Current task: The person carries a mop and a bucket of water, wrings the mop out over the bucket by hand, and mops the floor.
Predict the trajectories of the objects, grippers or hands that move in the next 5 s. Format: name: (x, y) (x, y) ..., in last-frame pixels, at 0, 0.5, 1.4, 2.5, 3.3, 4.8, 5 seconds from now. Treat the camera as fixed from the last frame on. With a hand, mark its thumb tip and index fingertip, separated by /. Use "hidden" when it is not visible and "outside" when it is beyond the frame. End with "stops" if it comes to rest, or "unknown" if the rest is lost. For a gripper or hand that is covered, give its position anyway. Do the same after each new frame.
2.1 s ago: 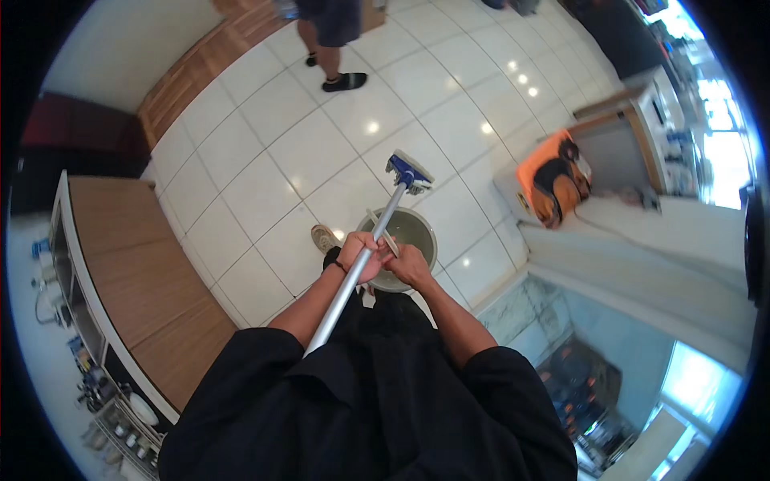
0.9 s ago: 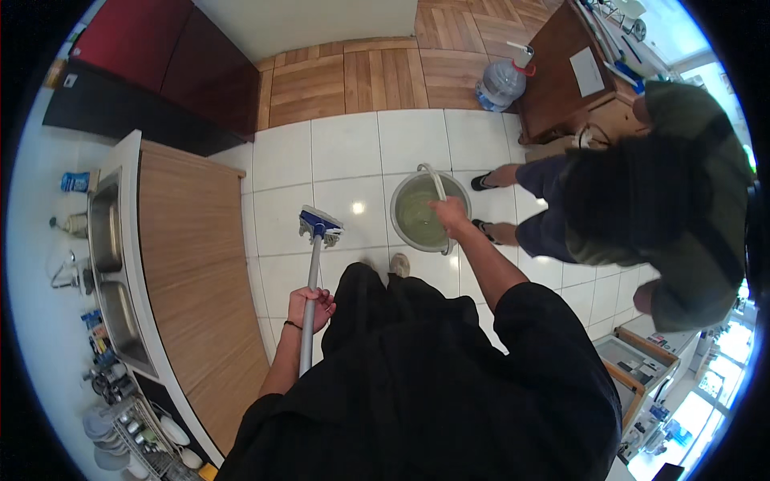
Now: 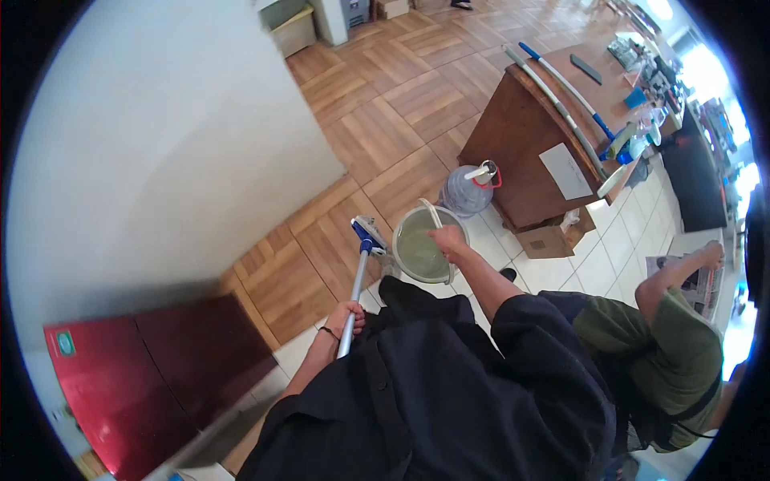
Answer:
string mop with silver handle and blue clamp: (360, 274) (358, 151) (430, 28) outside outside (582, 6) (583, 7)
pale gray plastic bucket: (430, 244) (417, 143) (475, 37) (556, 25) (580, 21) (588, 29) (590, 35)
left hand: (360, 306)/(354, 309) (348, 178)/(340, 180) (419, 34)/(414, 32) outside outside outside outside
right hand: (426, 229)/(433, 233) (419, 138)/(425, 147) (481, 41)/(480, 45) (558, 29)/(557, 34) (583, 28)/(582, 29) (585, 35)/(582, 33) (587, 39)/(582, 38)

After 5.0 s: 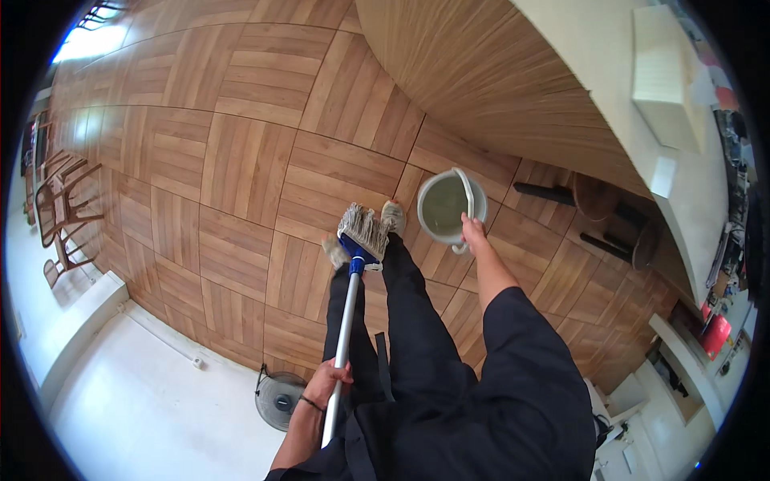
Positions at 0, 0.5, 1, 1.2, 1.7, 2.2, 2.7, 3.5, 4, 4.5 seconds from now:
string mop with silver handle and blue clamp: (349, 308) (334, 281) (325, 283) (315, 301) (354, 309) (388, 282) (376, 257) (391, 230) (394, 227) (387, 248)
pale gray plastic bucket: (451, 208) (444, 181) stops
left hand: (350, 377)/(344, 367) (312, 375)/(311, 364) (293, 388)/(293, 375) (287, 387)/(287, 379) (319, 372)/(315, 367) (378, 320)/(383, 303) (374, 257)/(375, 262) (407, 223)/(406, 225) (407, 219)/(406, 221) (386, 252)/(382, 254)
right hand: (462, 208)/(463, 219) (455, 185)/(453, 198) (442, 234)/(447, 242) (398, 256)/(377, 276) (361, 277)/(364, 281) (414, 232)/(410, 238) (414, 297)/(407, 295) (431, 351)/(431, 354) (428, 350)/(429, 354) (412, 331)/(414, 336)

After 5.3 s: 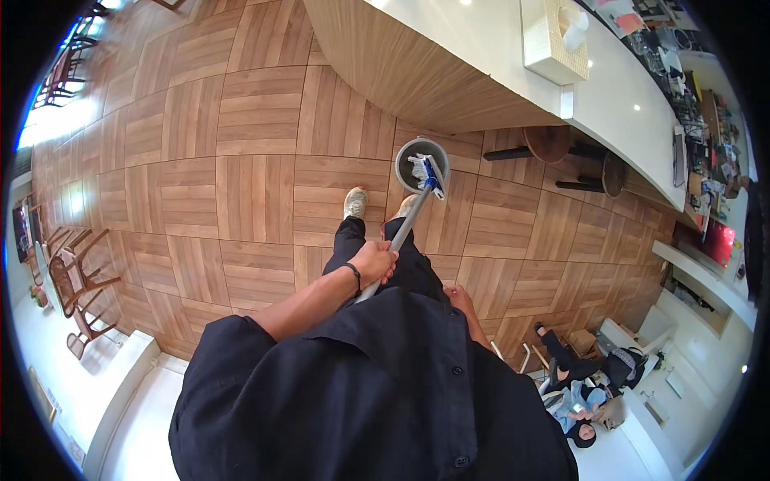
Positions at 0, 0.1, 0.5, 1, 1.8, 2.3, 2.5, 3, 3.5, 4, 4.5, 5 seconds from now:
string mop with silver handle and blue clamp: (404, 228) (405, 230) (407, 229) (401, 223) (430, 204) (399, 192) (404, 186) (402, 193) (416, 197) (414, 199) (410, 200) (405, 204)
left hand: (398, 251)/(398, 256) (396, 255)/(398, 259) (394, 259)/(397, 262) (398, 238)/(399, 239) (395, 240)/(395, 241) (404, 190)/(393, 197) (412, 186)/(405, 193) (410, 190)/(408, 202) (410, 201)/(412, 214) (410, 203)/(408, 218) (377, 173)/(386, 189) (414, 158)/(420, 169)
right hand: (443, 283)/(450, 287) (443, 282)/(449, 285) (441, 278)/(448, 283) (436, 285)/(442, 290) (420, 189)/(396, 202) (386, 192)/(380, 199) (389, 202)/(372, 205) (424, 195)/(411, 174) (435, 182)/(422, 171) (423, 183)/(412, 174) (419, 185)/(409, 177) (424, 186)/(417, 175)

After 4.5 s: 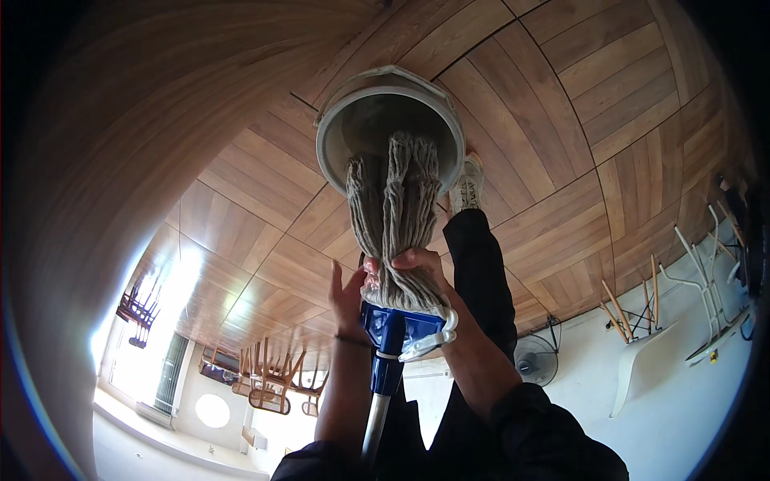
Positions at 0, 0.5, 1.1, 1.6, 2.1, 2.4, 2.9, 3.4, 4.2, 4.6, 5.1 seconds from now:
string mop with silver handle and blue clamp: (392, 337) (393, 342) (397, 352) (387, 335) (379, 324) (392, 332) (395, 351) (404, 355) (373, 331) (379, 330) (396, 343)
left hand: (333, 260)/(372, 258) (362, 150)/(395, 146) (380, 140)/(405, 140) (385, 133)/(393, 136) (397, 140)/(368, 115) (374, 136)/(396, 143) (426, 214)/(396, 205) (357, 119)/(386, 119) (383, 131)/(376, 128) (387, 125)/(368, 122) (364, 189)/(365, 164)
right hand: (395, 257)/(371, 243) (405, 255)/(373, 243) (414, 263)/(373, 244) (407, 247)/(363, 226) (390, 235)/(367, 226) (410, 240)/(361, 221) (434, 260)/(357, 224) (437, 261)/(358, 233) (373, 251)/(365, 241) (375, 250)/(371, 237) (413, 256)/(356, 241)

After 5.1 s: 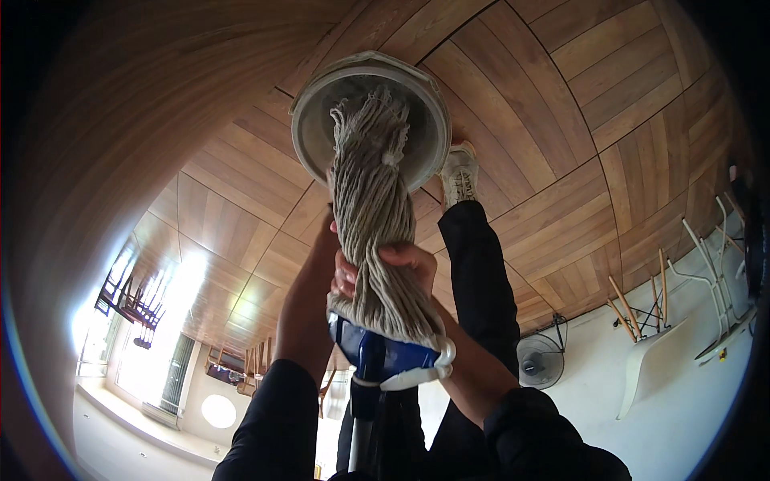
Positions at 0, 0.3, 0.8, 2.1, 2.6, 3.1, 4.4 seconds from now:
string mop with silver handle and blue clamp: (375, 337) (376, 349) (380, 343) (355, 323) (352, 319) (344, 321) (391, 351)
left hand: (348, 173)/(351, 149) (400, 256)/(326, 240) (337, 131)/(352, 107) (377, 114)/(373, 120) (378, 117)/(368, 125) (367, 120)/(356, 128) (291, 157)/(293, 162)
right hand: (393, 240)/(336, 226) (423, 226)/(338, 201) (421, 260)/(335, 236) (332, 252)/(337, 244) (338, 244)/(341, 243) (336, 242)/(338, 243) (387, 259)/(377, 246)

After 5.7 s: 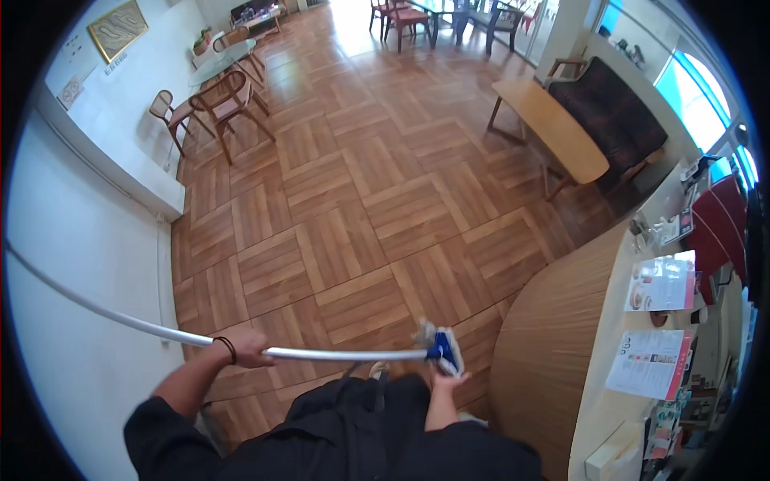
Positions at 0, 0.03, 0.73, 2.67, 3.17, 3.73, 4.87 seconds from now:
string mop with silver handle and blue clamp: (277, 354) (274, 348) (304, 217) (294, 59) (303, 37) outside outside
left hand: (283, 373)/(271, 365) (281, 365)/(269, 356) (196, 251)/(190, 248) unknown
right hand: (470, 367)/(450, 353) (468, 357)/(439, 342) (400, 175)/(396, 180) (348, 37)/(348, 37) (337, 23)/(337, 24) (326, 1)/(326, 1) outside

